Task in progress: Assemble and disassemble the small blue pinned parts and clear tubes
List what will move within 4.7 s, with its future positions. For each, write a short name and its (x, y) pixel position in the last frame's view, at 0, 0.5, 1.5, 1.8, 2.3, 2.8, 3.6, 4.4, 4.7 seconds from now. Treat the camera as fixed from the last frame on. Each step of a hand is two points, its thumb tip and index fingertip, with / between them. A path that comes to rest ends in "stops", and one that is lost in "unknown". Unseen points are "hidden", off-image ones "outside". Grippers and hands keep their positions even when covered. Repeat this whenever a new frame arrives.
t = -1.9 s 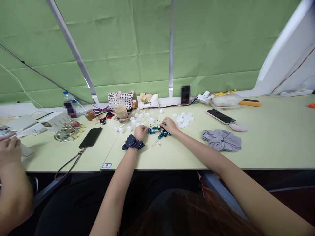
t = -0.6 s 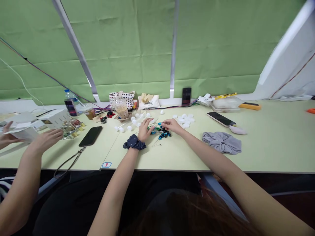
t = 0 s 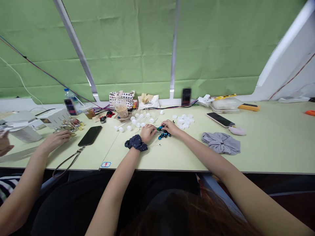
right hand: (163, 128)/(161, 127) (163, 130)/(162, 128) (161, 128)/(159, 124) (161, 124)/(160, 121) (159, 120)/(159, 121) (160, 120)/(159, 122) (160, 122)/(160, 123) (160, 125)/(159, 124) (160, 127)/(157, 124)

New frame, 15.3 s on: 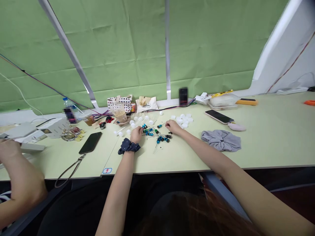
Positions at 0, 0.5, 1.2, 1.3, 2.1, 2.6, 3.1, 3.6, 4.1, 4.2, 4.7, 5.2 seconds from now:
cluster of blue pinned parts: (148, 130) (148, 131) (153, 130) (153, 130) (158, 129) (158, 128) (155, 129) stops
left hand: (142, 129)/(144, 130) (142, 131)/(145, 130) (149, 131)/(151, 130) (149, 131)/(151, 130) (156, 130)/(156, 130) (155, 128)/(155, 132) (152, 126)/(152, 132) stops
right hand: (167, 126)/(165, 128) (164, 140)/(165, 135) (167, 138)/(165, 135) (168, 138)/(165, 135) (156, 122)/(158, 127) (162, 122)/(162, 128) (158, 124)/(157, 123) (157, 125)/(158, 123) stops

